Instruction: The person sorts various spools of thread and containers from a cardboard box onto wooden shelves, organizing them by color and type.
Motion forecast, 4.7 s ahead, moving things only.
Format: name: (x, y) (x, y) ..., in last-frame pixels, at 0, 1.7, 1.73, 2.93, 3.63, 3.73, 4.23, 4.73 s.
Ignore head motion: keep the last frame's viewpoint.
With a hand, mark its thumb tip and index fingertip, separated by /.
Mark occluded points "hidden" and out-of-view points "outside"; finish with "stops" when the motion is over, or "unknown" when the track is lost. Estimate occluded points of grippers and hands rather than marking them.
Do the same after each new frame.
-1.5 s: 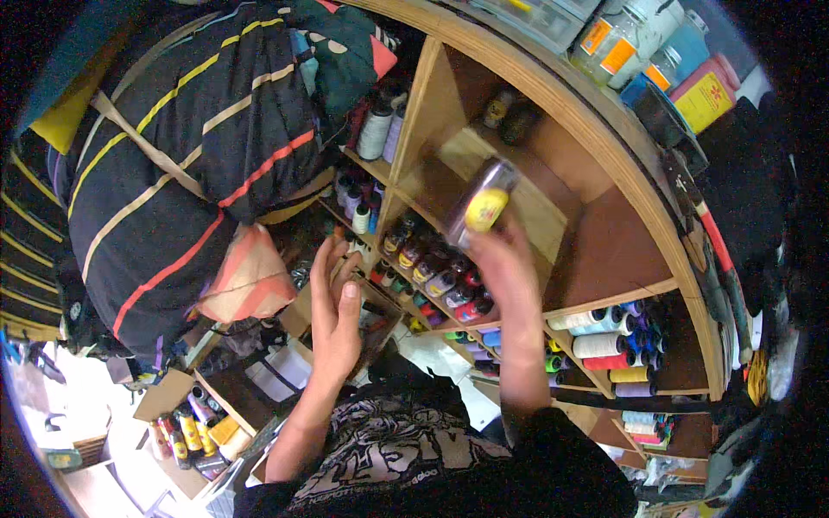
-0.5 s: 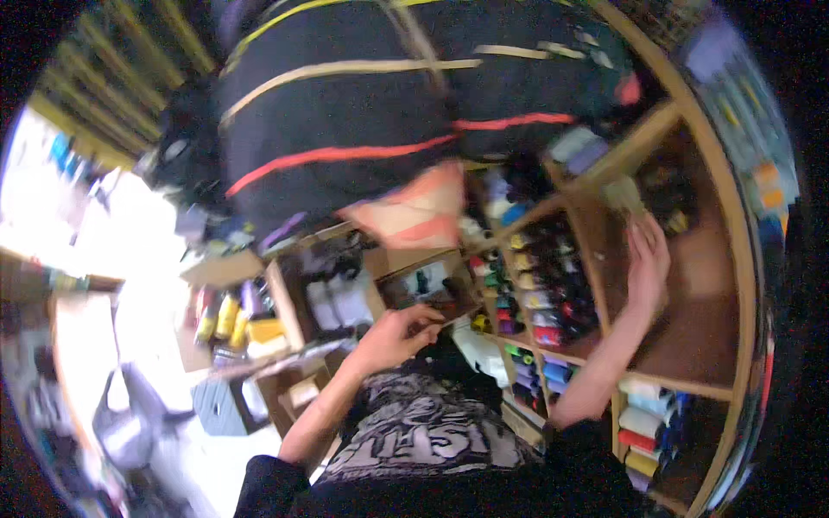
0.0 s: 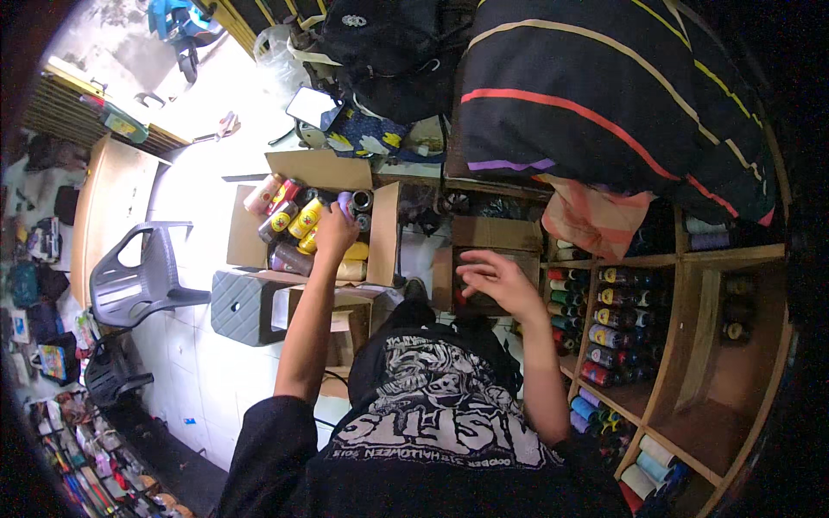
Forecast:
purple thread spool: (346, 203) (494, 278) (493, 278) (718, 358) (724, 350) (725, 344) (732, 353) (732, 353)
charcoal thread spool with white and red label: hidden hidden hidden (606, 316) (634, 309) (631, 306) (646, 316) (642, 344)
brown thread spool with yellow label: hidden (285, 211) (280, 215) (591, 346) (636, 345) (631, 345) (656, 374) (670, 384)
left hand: (354, 219)/(341, 209) (323, 182)/(320, 181) (329, 191)/(326, 189) (570, 297)/(573, 323) (603, 299)/(600, 329) (603, 300)/(601, 320) (623, 335)/(629, 309) (625, 346)/(650, 301)
right hand: (469, 276)/(464, 257) (492, 286)/(490, 279) (490, 286)/(488, 279) (711, 351)/(720, 365) (720, 338)/(730, 351) (719, 336)/(732, 350) (658, 348)/(685, 318) (643, 363)/(670, 335)

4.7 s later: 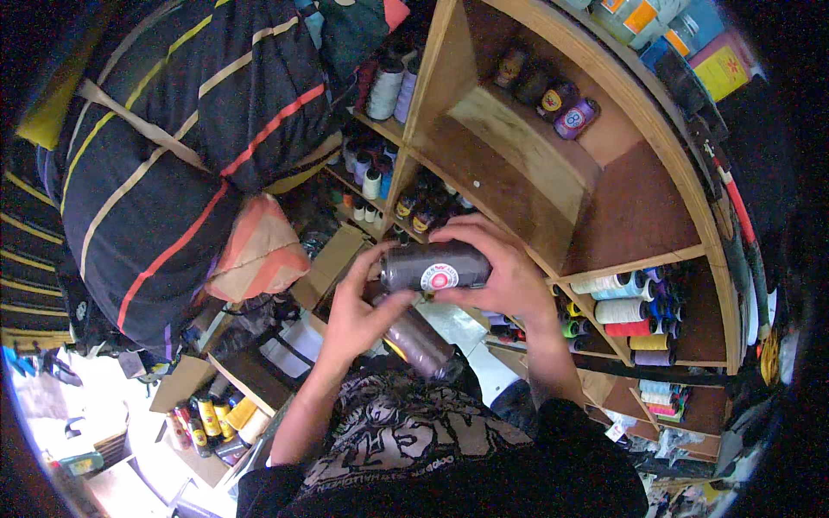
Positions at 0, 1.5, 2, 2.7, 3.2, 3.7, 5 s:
charcoal thread spool with white and red label: (435, 268) (594, 136) stops
brown thread spool with yellow label: (421, 344) (418, 245) (575, 175) (608, 157) stops
yellow thread spool: (241, 413) (241, 413) (241, 413) (241, 413) (241, 413) (241, 413) (278, 390)
left hand: (412, 298)/(390, 239) (396, 268)/(411, 253) (424, 268)/(415, 234) (379, 288)/(372, 249) (360, 295)/(359, 261) (329, 326)/(334, 323) (241, 424)/(224, 415)
right hand: (445, 291)/(442, 236) (480, 212)/(476, 195) (551, 183)/(567, 186) (580, 162)/(597, 172) (582, 160)/(591, 166) (522, 171)/(519, 173) (252, 395)/(252, 387)

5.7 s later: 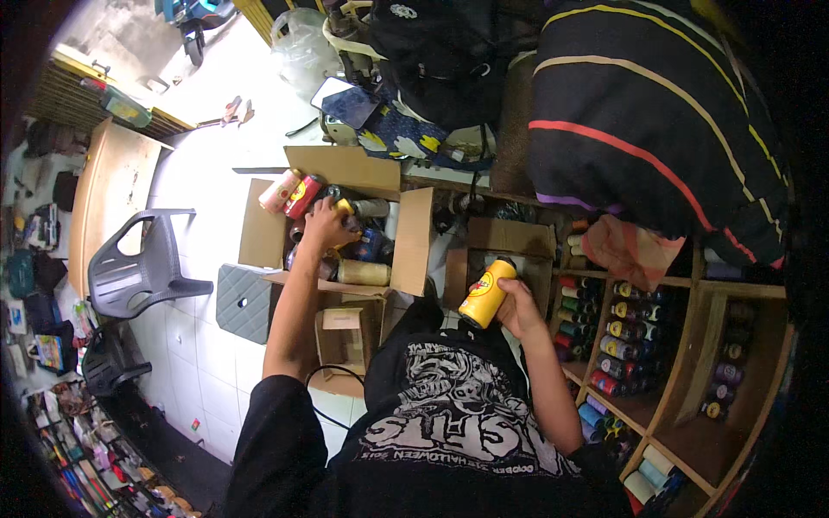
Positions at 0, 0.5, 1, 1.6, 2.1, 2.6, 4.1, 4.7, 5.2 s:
yellow thread spool: (487, 293) (498, 296) (504, 300) (516, 321) (707, 351) (733, 304) stops
yellow thread spool: (341, 210) (332, 215) (329, 202) (397, 250) (557, 335) (592, 357) (733, 329) stops
dark brown thread spool with yellow label: (325, 198) (331, 197) (339, 225) (365, 261) (556, 330) (593, 354) (634, 354) (623, 341) (621, 347)
left hand: (353, 238)/(341, 213) (348, 254)/(357, 226) (345, 244)/(334, 208) (373, 266)/(387, 223) (545, 323)/(564, 300) (584, 349)/(590, 324) (622, 347)/(620, 328) (611, 330)/(607, 309) (609, 333)/(602, 317)
right hand: (500, 281)/(487, 273) (514, 284)/(501, 275) (521, 289)/(507, 281) (540, 324)/(519, 292) (722, 354)/(724, 341) (738, 298)/(755, 302) (741, 322)/(753, 329) (728, 320)/(741, 325) (714, 325)/(715, 334)

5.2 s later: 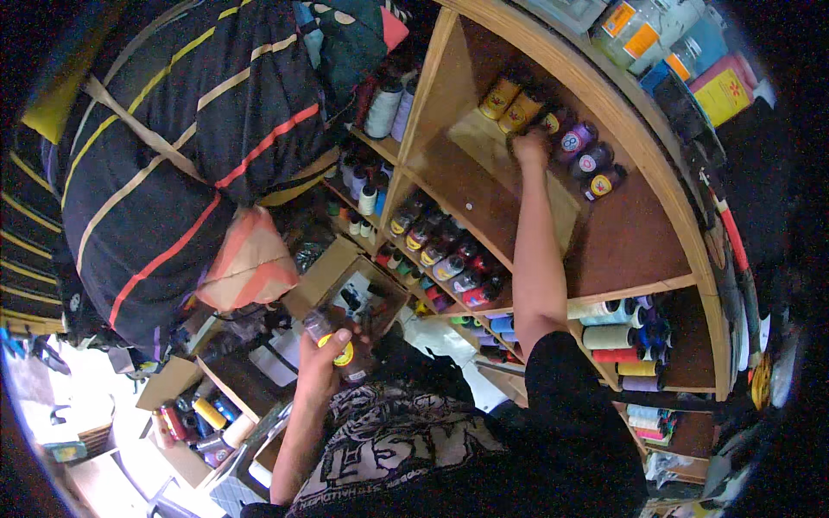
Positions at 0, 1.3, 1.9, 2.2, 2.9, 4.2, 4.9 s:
dark brown thread spool with yellow label: (338, 344) (556, 127) (549, 131) stops
silver-grey thread spool with yellow label: hidden hidden hidden hidden (207, 383) hidden (173, 413)
pink thread spool: (161, 429) (161, 429) (161, 429) (159, 433) (175, 437) (274, 476) (235, 463)
red thread spool with yellow label: (174, 422) (174, 422) (174, 422) (169, 415) (176, 412) (283, 495) (241, 483)
left hand: (345, 329)/(342, 314) (376, 322)/(367, 273) (237, 388)/(241, 388) (180, 411)/(158, 411) (186, 416)/(167, 420) (266, 500)/(260, 466) (220, 490)/(217, 457)
right hand: (521, 132)/(534, 133) (532, 136)/(556, 132) (340, 339)/(343, 343) (281, 371)/(281, 369) (266, 387)/(264, 372) (204, 393)/(204, 388) (182, 410)/(178, 390)

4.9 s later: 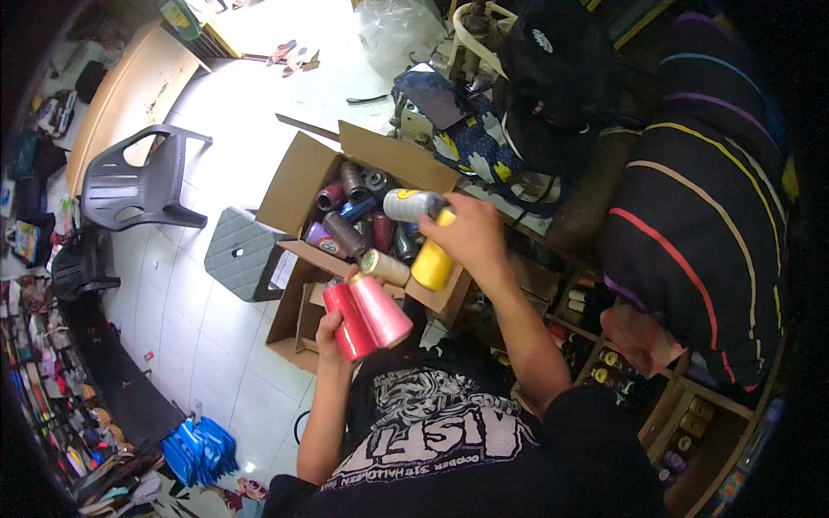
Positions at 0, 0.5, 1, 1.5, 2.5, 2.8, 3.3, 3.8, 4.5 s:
yellow thread spool: (435, 256) (512, 382) (566, 456) (569, 469) (666, 455) (669, 460) (679, 466) stops
silver-grey thread spool with yellow label: (413, 206) (519, 304) (575, 365) (589, 393) (590, 395) (599, 398) (623, 434) (663, 481) (658, 472)
pink thread spool: (380, 310) (485, 351) (580, 383) (582, 407) (581, 407) (588, 409) (597, 421) (606, 433) (610, 416)
red thread spool with yellow label: (348, 321) (471, 298) (538, 344) (559, 367) (559, 366) (569, 368) (588, 392) (590, 396) (588, 379)
left hand: (338, 312)/(360, 272) (465, 281)/(507, 260) (552, 337)/(575, 325) (577, 359)/(586, 354) (576, 358)/(583, 351) (584, 362)/(589, 354) (605, 396)/(600, 383) (608, 399)/(603, 385) (605, 372)/(602, 371)
right hand: (429, 222)/(447, 206) (504, 351)/(541, 327) (568, 432)/(599, 406) (578, 455)/(583, 442) (668, 458)/(680, 460) (668, 455)/(679, 463) (598, 431)/(621, 421) (654, 478)/(657, 489) (650, 460)/(647, 476)

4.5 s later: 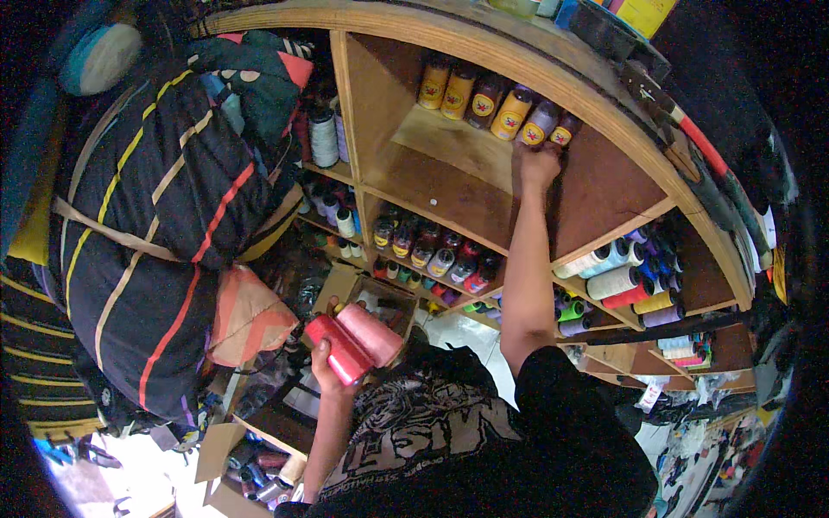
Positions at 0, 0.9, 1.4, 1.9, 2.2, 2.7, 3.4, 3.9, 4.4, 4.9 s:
pink thread spool: (369, 333) (397, 305) (407, 301) (477, 230) (550, 149) (552, 143) stops
red thread spool with yellow label: (338, 350) (363, 327) (353, 342) (382, 344) (380, 364) (353, 367) (359, 364) (351, 307) (427, 96) (427, 90)
left hand: (320, 342)/(340, 319) (356, 310)/(371, 286) (361, 325)/(357, 289) (398, 328)/(390, 277) (398, 340)/(389, 297) (366, 342)/(364, 302) (351, 329)/(363, 309) (368, 287)/(349, 252) (370, 311)/(330, 273) (349, 336)/(317, 307)
right hand: (523, 139)/(547, 135) (409, 329)/(409, 283) (414, 317)/(410, 284) (466, 242)/(489, 211) (534, 155)/(553, 159) (535, 156)/(544, 162) (520, 160)/(528, 168) (372, 323)/(383, 272) (421, 113)/(433, 114) (409, 113)/(432, 114)

